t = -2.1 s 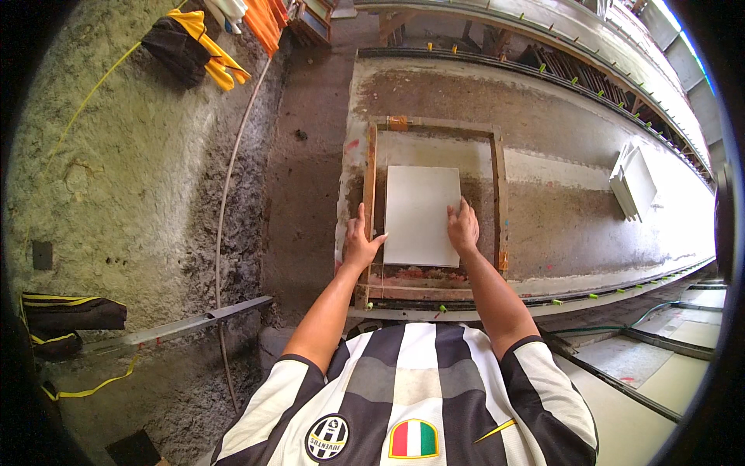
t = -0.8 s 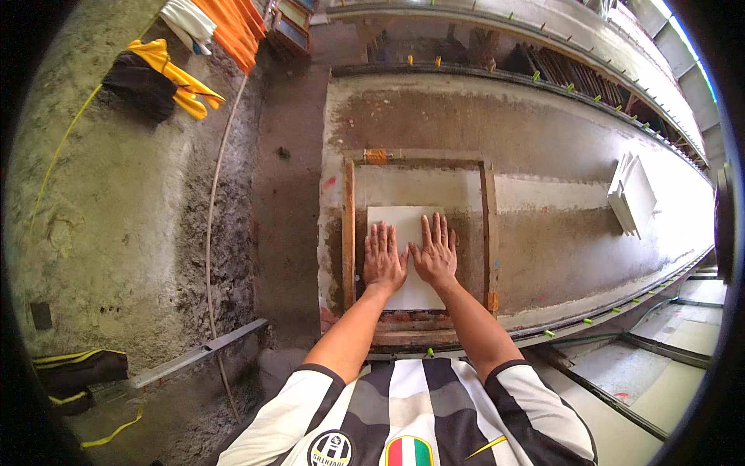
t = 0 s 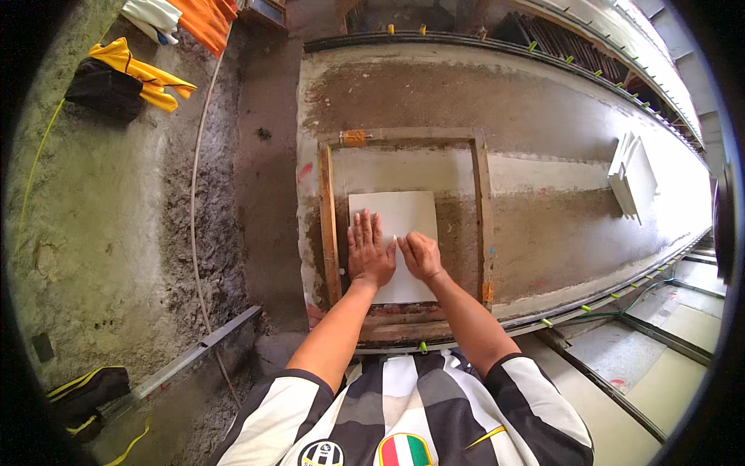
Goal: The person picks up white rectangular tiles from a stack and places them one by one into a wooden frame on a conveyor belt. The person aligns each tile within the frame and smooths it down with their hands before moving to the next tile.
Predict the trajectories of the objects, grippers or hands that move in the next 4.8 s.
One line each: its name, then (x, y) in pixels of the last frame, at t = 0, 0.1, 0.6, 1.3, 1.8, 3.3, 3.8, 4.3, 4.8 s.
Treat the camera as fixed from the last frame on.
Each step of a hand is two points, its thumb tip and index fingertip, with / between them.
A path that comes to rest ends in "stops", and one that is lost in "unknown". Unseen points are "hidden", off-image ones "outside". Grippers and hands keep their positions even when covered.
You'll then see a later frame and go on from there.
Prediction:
wooden frame: (405, 233) (405, 233) (405, 233) (407, 233) (407, 233) (408, 239) (430, 240) (527, 211) (530, 223)
left hand: (392, 240)/(373, 213) (392, 239)/(373, 213) (391, 241)/(372, 214) (338, 260)/(320, 244) (340, 261)/(322, 244) (333, 275)/(311, 259) (342, 279)/(317, 260) (451, 254)/(424, 236) (466, 263)/(440, 249)
right hand: (401, 240)/(413, 248) (402, 259)/(415, 267) (390, 193)/(400, 201) (475, 248)/(495, 225) (478, 247)/(493, 223) (478, 264)/(491, 243) (507, 261)/(520, 238) (571, 242)/(584, 220) (571, 245)/(581, 225)

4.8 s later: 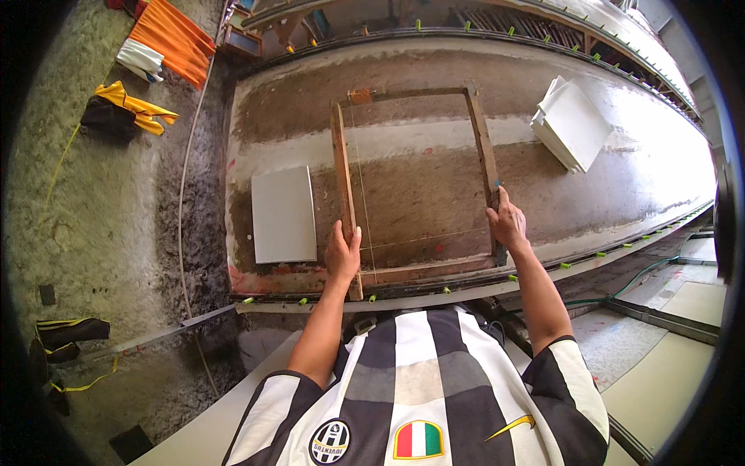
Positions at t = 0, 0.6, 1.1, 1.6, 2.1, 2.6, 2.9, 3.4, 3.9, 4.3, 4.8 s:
white rectangular tile: (576, 122) (576, 122) (576, 122) (576, 122) (576, 122) (576, 122) (576, 122) (572, 125) (507, 172) (438, 167) (420, 189)
left hand: (357, 230)/(337, 221) (360, 236)/(342, 227) (363, 236)/(342, 227) (360, 236)/(338, 225) (359, 236)/(338, 227) (372, 214)/(343, 199) (429, 208)/(409, 185) (479, 192)/(462, 177) (485, 159)/(472, 116) (390, 165)/(390, 172) (376, 198)/(346, 183)
right hand: (491, 209)/(502, 186) (488, 217)/(501, 195) (490, 217)/(500, 194) (488, 217)/(499, 194) (486, 217)/(498, 196) (487, 211)/(499, 202) (550, 173)/(565, 179) (578, 163)/(580, 165) (533, 149)/(536, 141) (470, 166)/(494, 143) (442, 176)/(458, 154)

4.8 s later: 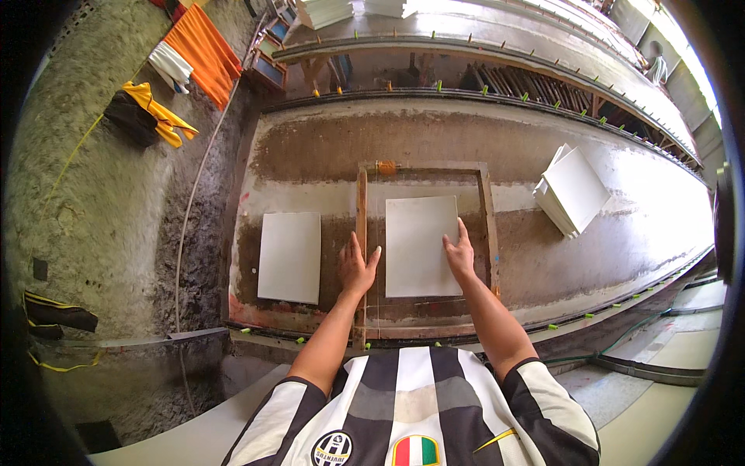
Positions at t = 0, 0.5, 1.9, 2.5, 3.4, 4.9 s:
left hand: (380, 251)/(353, 234) (385, 264)/(351, 233) (385, 266)/(352, 233) (384, 266)/(351, 233) (416, 259)/(406, 237) (419, 261)/(409, 237)
right hand: (444, 236)/(461, 216) (437, 242)/(453, 223) (434, 250)/(452, 231) (434, 251)/(452, 232) (421, 253)/(436, 230) (422, 226)/(425, 210)

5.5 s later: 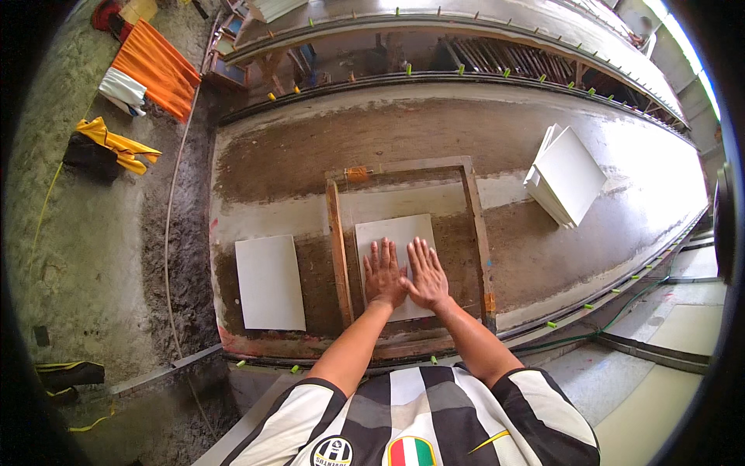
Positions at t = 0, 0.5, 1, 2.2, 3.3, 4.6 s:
white rectangular tile: (569, 175) (569, 175) (569, 175) (565, 155) (551, 114) (551, 114)
stack of white tiles: (565, 178) (565, 178) (565, 178) (558, 160) (546, 121) (546, 121)
left hand: (404, 266)/(390, 242) (404, 261)/(388, 237) (464, 262)/(448, 238) (497, 254)/(483, 242) (488, 251)/(476, 237) (343, 271)/(323, 266)
right hand: (399, 278)/(412, 243) (411, 275)/(423, 242) (578, 213)/(578, 226) (556, 186)/(556, 185) (513, 189)/(511, 184) (488, 270)/(499, 236)

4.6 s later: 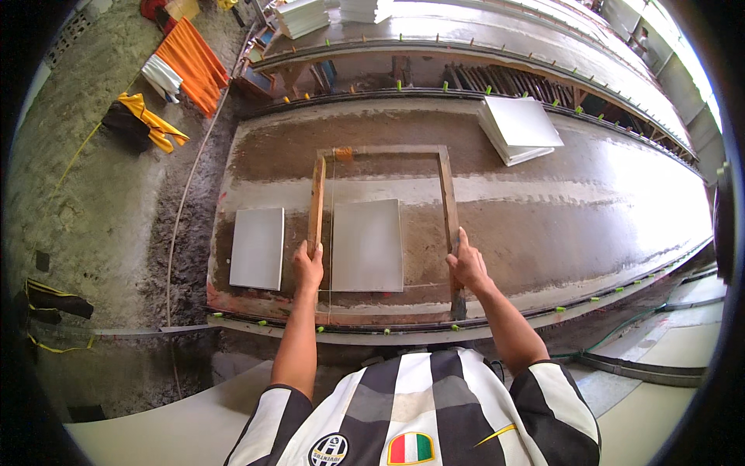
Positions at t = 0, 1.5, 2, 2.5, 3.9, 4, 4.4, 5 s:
wooden frame: (384, 233) (488, 233) (484, 234) (484, 233) (491, 236) stops
white rectangular tile: (523, 122) (523, 122) (523, 122) (516, 123) (514, 110) stops
left hand: (320, 244)/(304, 240) (430, 256)/(410, 249) (425, 264)/(411, 252) (428, 268)/(418, 259) (432, 263)/(412, 250) stops
right hand: (451, 258)/(464, 228) (535, 257)/(546, 231) (543, 225)/(545, 218) (538, 146)/(516, 156) (531, 249)/(541, 239) stops

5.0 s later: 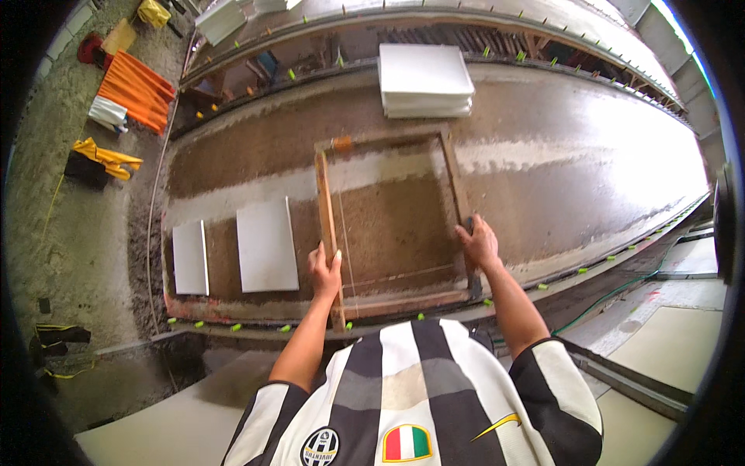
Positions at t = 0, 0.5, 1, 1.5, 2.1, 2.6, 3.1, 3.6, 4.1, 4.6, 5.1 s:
white rectangular tile: (425, 69) (425, 69) (423, 73) (426, 77) (400, 199) (393, 223) (389, 226) (390, 226) (389, 229) stops
left hand: (337, 253)/(321, 241) (349, 236)/(326, 216) (348, 239)/(329, 221) (346, 235)/(329, 218) (355, 218)/(351, 209) (359, 236)/(351, 233) (362, 238)/(348, 230) (361, 240)/(346, 229) (361, 243)/(344, 230) (378, 239)/(360, 219) (398, 238)/(381, 213)
right hand: (460, 227)/(473, 216) (436, 121)/(440, 128) (443, 93)/(442, 102) (451, 96)/(450, 97) (441, 184)/(440, 180) (430, 206)/(434, 203) (427, 213)/(432, 209) (427, 214)/(433, 202) (425, 216)/(431, 204) (420, 215)/(429, 198) (395, 194)/(408, 169)

